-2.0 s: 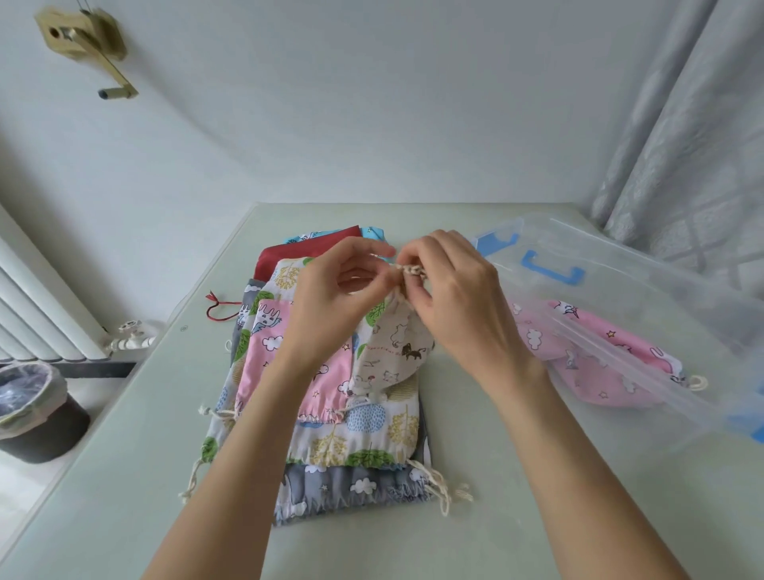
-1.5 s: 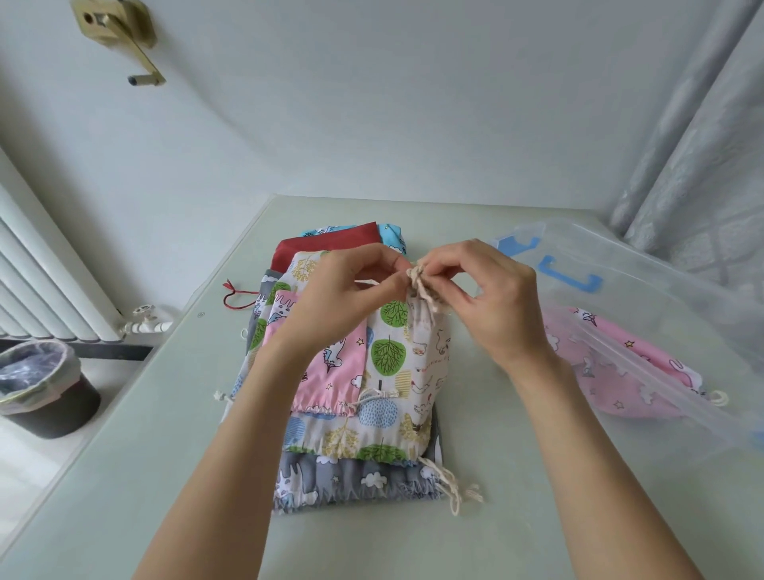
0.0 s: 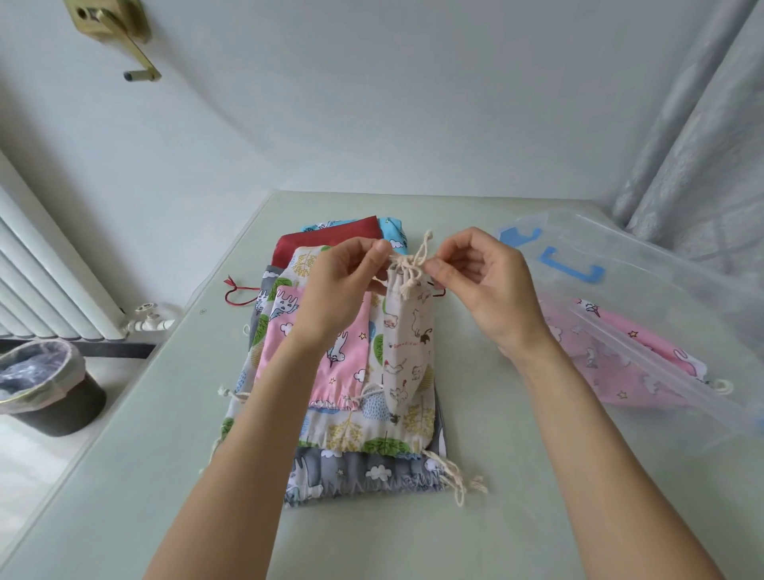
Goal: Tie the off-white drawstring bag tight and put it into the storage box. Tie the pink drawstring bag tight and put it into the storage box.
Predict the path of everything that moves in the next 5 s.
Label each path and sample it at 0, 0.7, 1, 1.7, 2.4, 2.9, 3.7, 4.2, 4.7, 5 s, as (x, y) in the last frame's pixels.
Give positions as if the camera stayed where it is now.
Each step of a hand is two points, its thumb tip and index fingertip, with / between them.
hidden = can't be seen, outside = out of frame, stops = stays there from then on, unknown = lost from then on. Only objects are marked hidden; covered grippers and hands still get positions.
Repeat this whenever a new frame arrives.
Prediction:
small off-white animal-print drawstring bag: (407, 335) (416, 317) (523, 201) (564, 325) stops
pink unicorn drawstring bag: (322, 353) (322, 353) (322, 353) (322, 353) (309, 360) (307, 365) (311, 392) (320, 396) (319, 413) (322, 402)
left hand: (384, 243)/(397, 259) (419, 233)/(418, 211) (518, 253)/(509, 202) (602, 241)/(592, 243) (275, 406)/(281, 371) (283, 404)/(273, 394) (249, 331)/(278, 351) (282, 352)/(284, 381) (327, 338)/(366, 319) (331, 330)/(347, 308)
right hand: (422, 263)/(436, 259) (418, 263)/(427, 229) (594, 172)/(614, 131) (636, 270)/(640, 258) (360, 394)/(363, 379) (411, 353)/(404, 371) (438, 315)/(436, 344) (417, 334)/(413, 356) (333, 366)/(331, 355) (345, 335)/(339, 340)

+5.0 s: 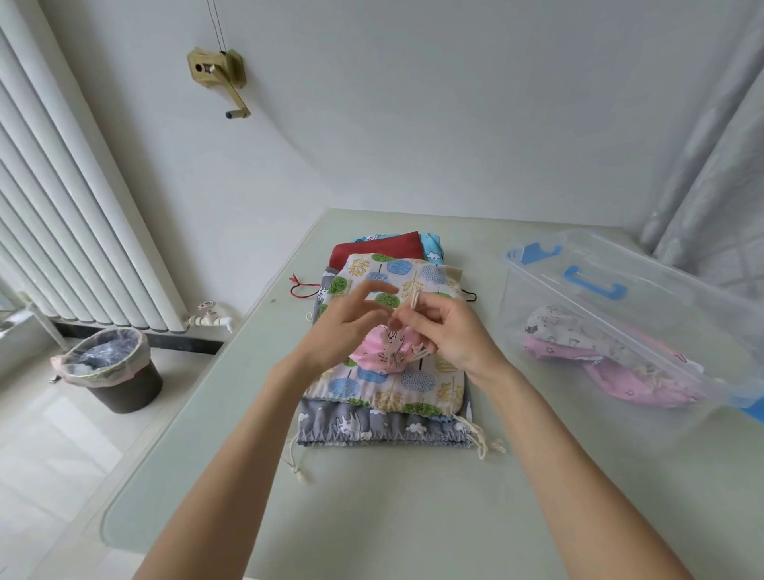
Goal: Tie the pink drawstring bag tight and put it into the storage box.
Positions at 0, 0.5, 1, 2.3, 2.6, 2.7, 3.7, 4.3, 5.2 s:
left hand: (388, 309)/(400, 293) (404, 336)/(411, 319) (400, 332)/(407, 337) (358, 355)/(334, 304) (374, 369)/(374, 346) (379, 372)/(379, 358) (367, 355)/(378, 355) (389, 349)/(401, 318) (399, 330)/(402, 319)
right hand: (398, 312)/(394, 316) (409, 315)/(403, 312) (403, 319)/(398, 310) (410, 384)/(410, 367) (401, 374)/(411, 358) (401, 373)/(405, 362) (415, 336)/(408, 333) (403, 323)/(401, 316) (403, 332)/(404, 338)

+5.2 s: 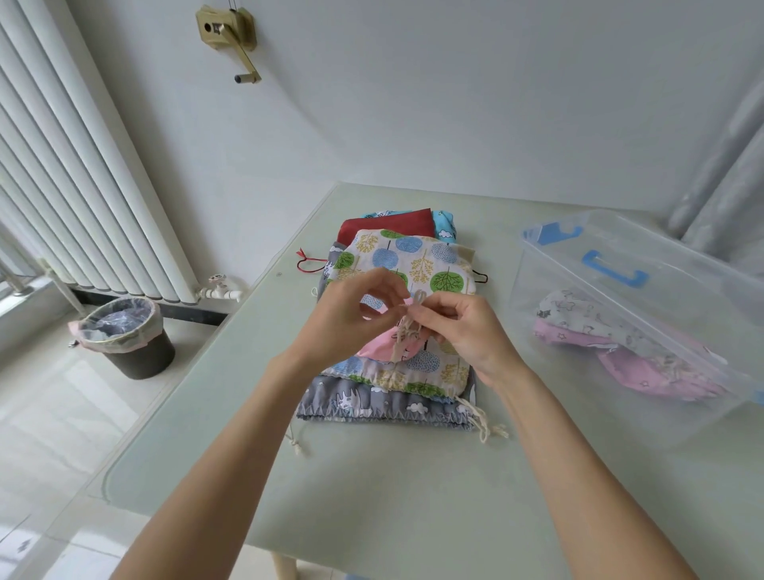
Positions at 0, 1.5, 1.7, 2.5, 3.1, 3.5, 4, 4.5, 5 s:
pink unicorn drawstring bag: (393, 336) (385, 341) (384, 345) (383, 348) (387, 347) (394, 354) (397, 357) (405, 344) (604, 219)
left hand: (404, 308)/(406, 296) (391, 325)/(390, 314) (392, 329)/(387, 316) (393, 316)/(409, 309) (383, 324)/(385, 324) (384, 342)/(389, 342) (369, 326)/(379, 296) (393, 326)/(374, 334) (601, 194)/(599, 163)
right hand: (408, 310)/(408, 317) (393, 311)/(398, 308) (389, 317)/(395, 311) (402, 317)/(412, 315) (421, 327)/(428, 330) (441, 335)/(440, 344) (451, 353)/(453, 324) (436, 367)/(439, 359) (712, 232)/(719, 216)

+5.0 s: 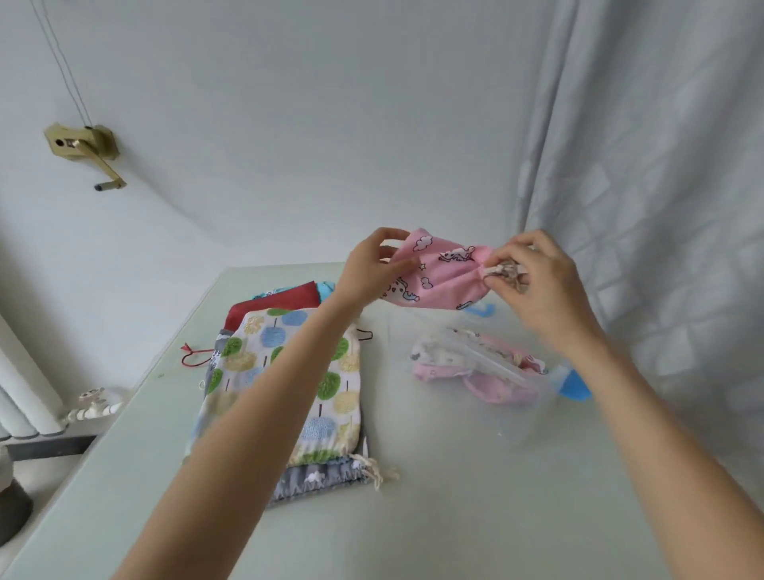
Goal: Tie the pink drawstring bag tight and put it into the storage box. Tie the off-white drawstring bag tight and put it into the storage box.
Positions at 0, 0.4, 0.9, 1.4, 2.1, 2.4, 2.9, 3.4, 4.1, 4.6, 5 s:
pink unicorn drawstring bag: (438, 273) (465, 343) stops
off-white tree-print drawstring bag: (304, 383) (304, 383) (304, 383) (280, 381) (280, 372) (283, 357) (297, 367) (300, 364) (287, 368) stops
left hand: (416, 260)/(411, 238) (450, 284)/(449, 277) (319, 413)/(320, 405) (217, 467)/(205, 442) (207, 396)/(221, 401) (177, 371)/(189, 388) (262, 407)/(253, 408) (233, 426)/(231, 425) (260, 347)/(297, 343) (285, 386)/(290, 377) (260, 364)/(283, 374)
right hand: (487, 277)/(487, 266) (495, 307)/(493, 275) (338, 428)/(349, 416) (344, 427)/(337, 414) (351, 375)/(352, 388) (363, 354)/(372, 374) (353, 403)/(361, 394) (374, 407)/(382, 411) (282, 380)/(286, 366) (295, 372)/(294, 364) (314, 368)/(307, 365)

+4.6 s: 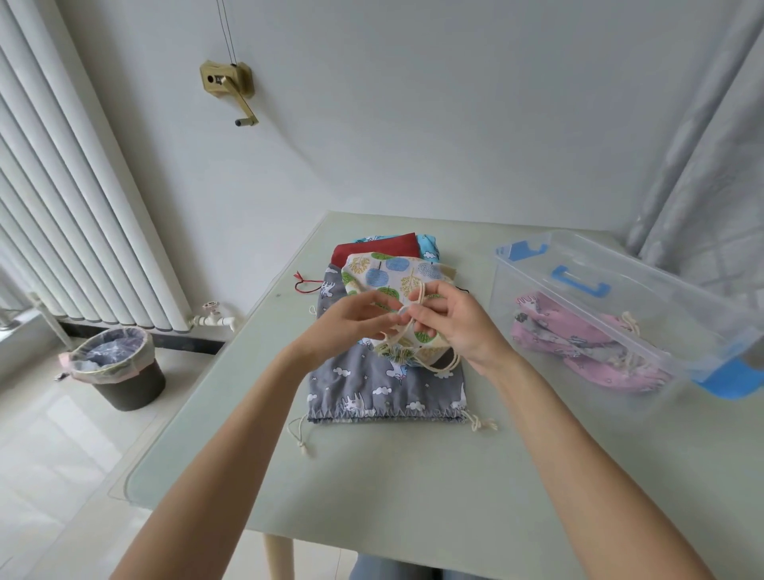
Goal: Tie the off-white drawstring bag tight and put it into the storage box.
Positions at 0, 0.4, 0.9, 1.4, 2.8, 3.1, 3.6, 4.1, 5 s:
left hand: (398, 320)/(402, 313) (381, 294)/(402, 308) (394, 307)/(409, 321) (388, 305)/(395, 310) (371, 343)/(366, 356) (376, 350)/(372, 356) (375, 367)/(374, 371) (378, 345)/(386, 332) (402, 317)/(397, 298)
right hand: (408, 309)/(409, 301) (426, 308)/(421, 305) (427, 321)/(425, 313) (435, 305)/(429, 297) (436, 348)/(435, 356) (450, 355)/(451, 363) (418, 335)/(411, 332) (397, 326)/(400, 314) (410, 313)/(414, 327)

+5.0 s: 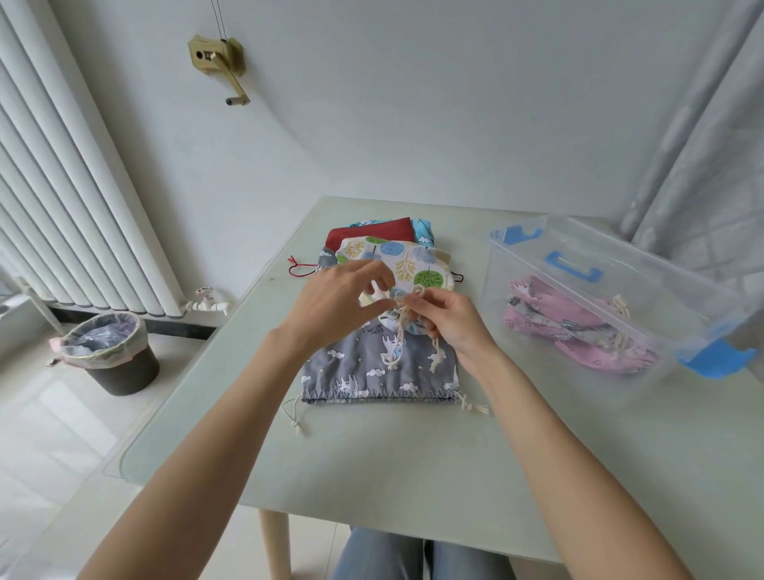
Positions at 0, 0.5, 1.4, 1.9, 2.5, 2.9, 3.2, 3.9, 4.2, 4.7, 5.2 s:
off-white tree-print drawstring bag: (396, 271) (395, 269) (394, 267) (394, 270) (396, 276) (398, 274) (396, 280) (398, 287) (392, 279) (396, 274) (398, 234)
left hand: (396, 299)/(391, 280) (403, 307)/(395, 294) (402, 301)/(394, 289) (394, 296)/(398, 296) (372, 290)/(374, 296) (373, 294)/(377, 303) (367, 299)/(371, 309) (363, 300)/(373, 283) (358, 309)/(367, 266) (376, 266)/(348, 249) (367, 219)/(358, 199)
right hand: (404, 295)/(408, 309) (404, 299)/(400, 306) (414, 297)/(408, 295) (409, 294)/(409, 291) (426, 318)/(430, 322) (438, 319)/(447, 319) (445, 328)/(455, 334) (411, 344)/(416, 297) (411, 296)/(413, 273) (398, 258)/(410, 247) (409, 194)/(416, 177)

